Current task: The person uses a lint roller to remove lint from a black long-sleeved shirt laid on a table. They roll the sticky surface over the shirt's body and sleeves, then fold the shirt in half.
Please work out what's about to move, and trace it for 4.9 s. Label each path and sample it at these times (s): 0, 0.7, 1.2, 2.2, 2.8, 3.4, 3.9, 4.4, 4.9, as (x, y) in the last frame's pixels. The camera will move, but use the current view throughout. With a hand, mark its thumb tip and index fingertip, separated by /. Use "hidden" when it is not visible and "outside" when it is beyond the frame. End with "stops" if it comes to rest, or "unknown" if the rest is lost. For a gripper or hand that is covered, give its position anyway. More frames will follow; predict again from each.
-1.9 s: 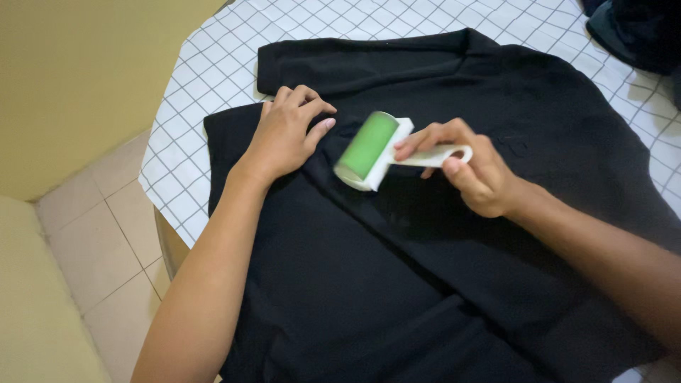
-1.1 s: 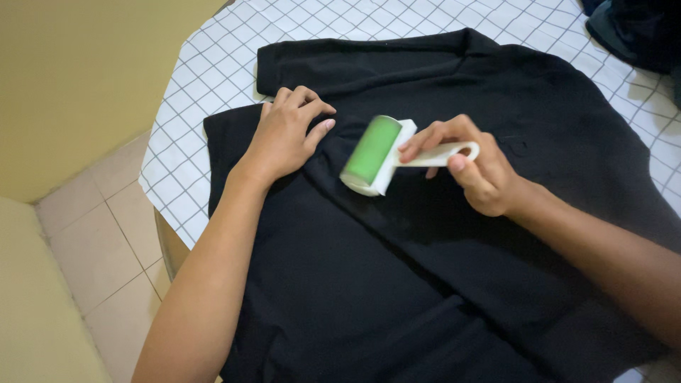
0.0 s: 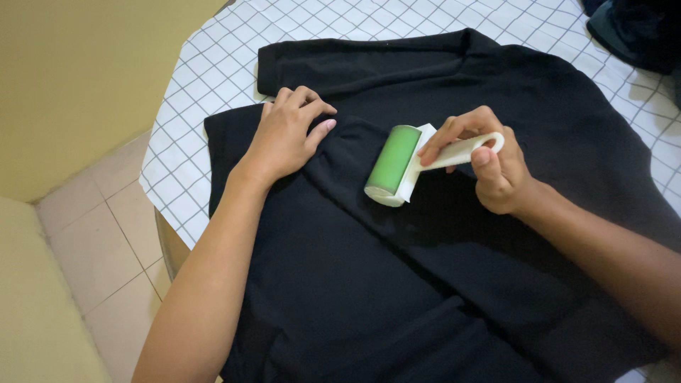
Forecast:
green lint roller with white handle: (411, 163) (375, 154) (398, 158) (378, 156) (418, 162) (409, 163) (377, 173) (406, 183) (369, 170)
left hand: (332, 126)/(330, 114) (332, 127)/(331, 114) (331, 126)/(331, 114) (340, 131)/(329, 115) (330, 126)/(330, 113) (336, 151)/(337, 124) (329, 142)/(335, 124) stops
right hand: (480, 147)/(449, 142) (431, 165)/(416, 156) (459, 148)/(439, 149) (437, 151)/(423, 144) (478, 133)/(456, 132) (459, 141)/(444, 132) (424, 198)/(416, 178) (449, 171)/(445, 155) (414, 181)/(415, 161)

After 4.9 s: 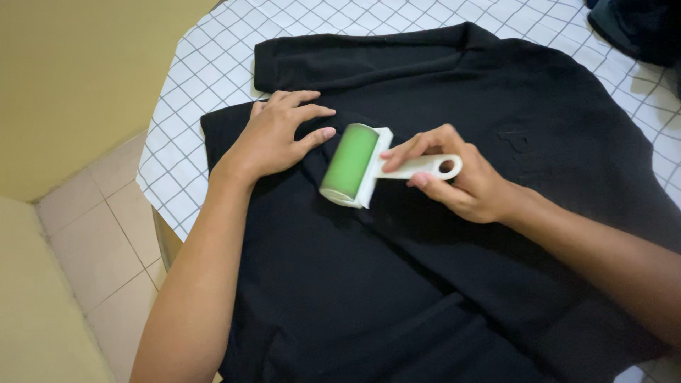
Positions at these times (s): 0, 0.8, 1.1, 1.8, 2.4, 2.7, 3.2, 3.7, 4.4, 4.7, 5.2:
green lint roller with white handle: (368, 166) (368, 169) (377, 170) (439, 208) (421, 195) (415, 194) (429, 202) (430, 190) (442, 195) (401, 184) (424, 190)
left hand: (331, 136)/(329, 116) (327, 125)/(327, 110) (333, 135)/(344, 124) (325, 144)/(338, 133) (355, 153)/(367, 127) (359, 154)/(368, 124) (358, 152)/(357, 118) (356, 151)/(364, 130) (336, 140)/(344, 112) stops
right hand: (413, 177)/(414, 157) (407, 173)/(408, 156) (398, 171)/(397, 149) (478, 235)/(463, 200) (510, 241)/(471, 207) (475, 238)/(455, 220) (487, 228)/(467, 209) (492, 205)/(465, 178) (493, 202)/(470, 180) (454, 208)/(449, 190) (475, 205)/(456, 182)

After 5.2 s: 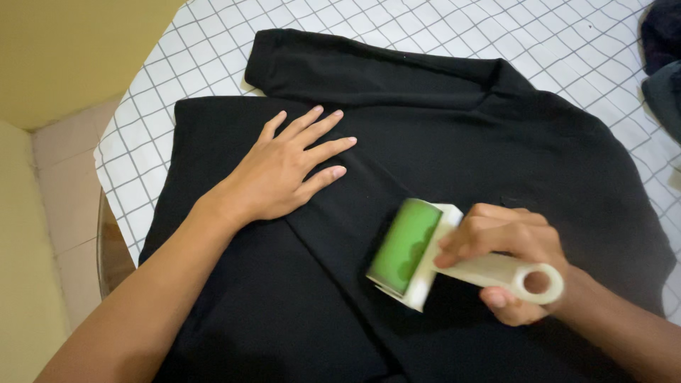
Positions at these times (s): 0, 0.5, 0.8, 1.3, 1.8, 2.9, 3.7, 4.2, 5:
green lint roller with white handle: (426, 256) (394, 239) (432, 258) (409, 230) (439, 217) (424, 206) (457, 220) (426, 208) (440, 210)
left hand: (340, 174)/(351, 141) (342, 176)/(351, 142) (350, 181)/(364, 160) (360, 197)/(371, 165) stops
right hand: (482, 290)/(463, 254) (443, 287)/(446, 261) (486, 291)/(467, 252) (449, 272)/(459, 255) (480, 239)/(486, 223) (470, 221)/(476, 193) (497, 207)/(503, 190) (469, 215)/(477, 195) (479, 206)/(484, 196)

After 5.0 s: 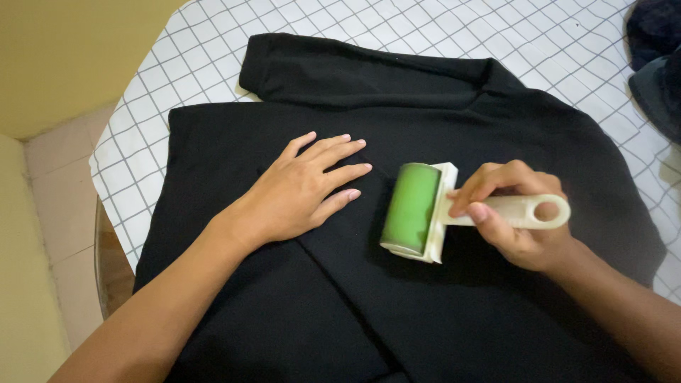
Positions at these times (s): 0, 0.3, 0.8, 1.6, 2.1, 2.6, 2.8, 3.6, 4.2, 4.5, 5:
green lint roller with white handle: (433, 212) (407, 206) (457, 220) (473, 225) (436, 216) (414, 215) (428, 220) (499, 259) (482, 263) (479, 261) (446, 214)
left hand: (355, 199)/(367, 169) (354, 197)/(364, 170) (363, 213)/(374, 185) (368, 228)/(376, 179) (370, 229)/(378, 179) (361, 217)/(377, 180) (354, 209)/(377, 180) (359, 210)/(377, 180) (358, 214)/(377, 184) (367, 228)/(388, 199) (367, 225)/(384, 190)
right hand: (471, 206)/(475, 196) (451, 235)/(453, 206) (493, 196)/(492, 193) (503, 193)/(498, 197) (469, 206)/(472, 203) (445, 247)/(443, 235) (464, 256)/(457, 241) (549, 314)/(521, 280) (525, 300)/(493, 271) (511, 315)/(492, 280) (506, 270)/(464, 232)

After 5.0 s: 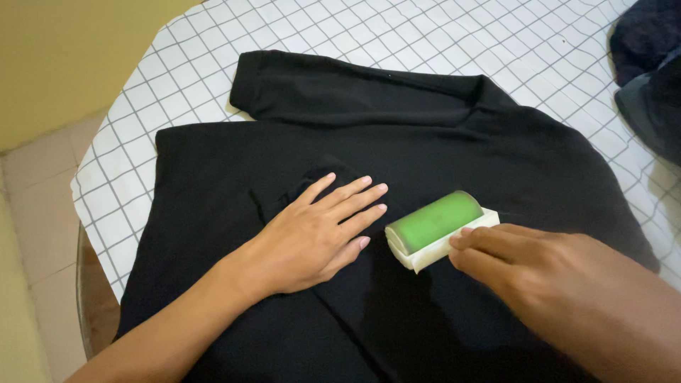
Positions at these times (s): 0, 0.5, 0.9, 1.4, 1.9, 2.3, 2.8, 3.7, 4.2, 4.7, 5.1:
green lint roller with white handle: (443, 232) (442, 262) (443, 236) (447, 290) (445, 234) (447, 344) (448, 226) (438, 253) (441, 272) (437, 237) (441, 263)
left hand: (365, 245)/(382, 209) (353, 245)/(371, 218) (362, 246)/(376, 218) (363, 247)/(376, 210) (358, 235)/(371, 194) (358, 238)/(370, 195) (358, 237)/(369, 196) (357, 238)/(369, 194) (355, 231)/(364, 192) (339, 217)/(342, 171) (339, 216)/(344, 171)
right hand: (503, 289)/(461, 251) (469, 321)/(476, 316) (456, 299)/(452, 264) (455, 346)/(446, 329) (450, 299)/(451, 269) (440, 339)/(446, 349) (440, 287)/(439, 253) (431, 320)/(440, 292) (442, 342)/(442, 314) (448, 311)/(445, 288) (440, 337)/(441, 307)

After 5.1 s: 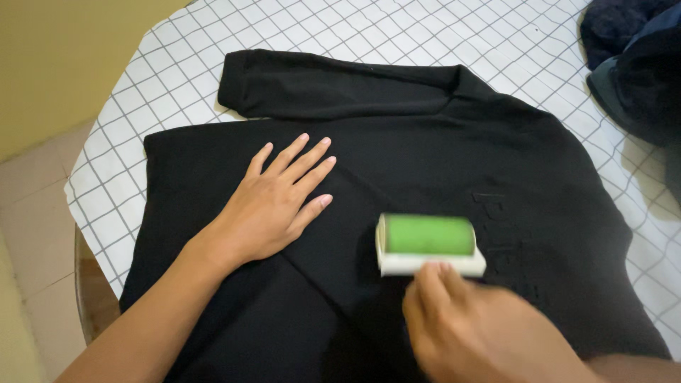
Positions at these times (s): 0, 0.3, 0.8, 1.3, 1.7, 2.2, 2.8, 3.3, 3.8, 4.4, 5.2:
green lint roller with white handle: (429, 247) (437, 331) (424, 193) (431, 315) (421, 274) (415, 215) (415, 252) (414, 235) (388, 250) (383, 242) (409, 231)
left hand: (327, 203)/(331, 159) (329, 203)/(332, 159) (327, 202)/(330, 159) (329, 202)/(332, 159) (328, 201)/(329, 160) (326, 201)/(330, 158) (326, 200)/(329, 158) (325, 200)/(334, 164) (318, 195)/(328, 161) (309, 186)/(316, 152) (304, 164)/(308, 126)
right hand: (429, 319)/(430, 290) (423, 361)/(442, 347) (417, 251)/(412, 218) (412, 340)/(422, 329) (412, 343)/(411, 318) (398, 282)/(401, 247) (398, 317)/(406, 289) (406, 310)/(406, 274) (456, 310)/(413, 276) (449, 269)/(406, 267) (448, 269)/(433, 251)

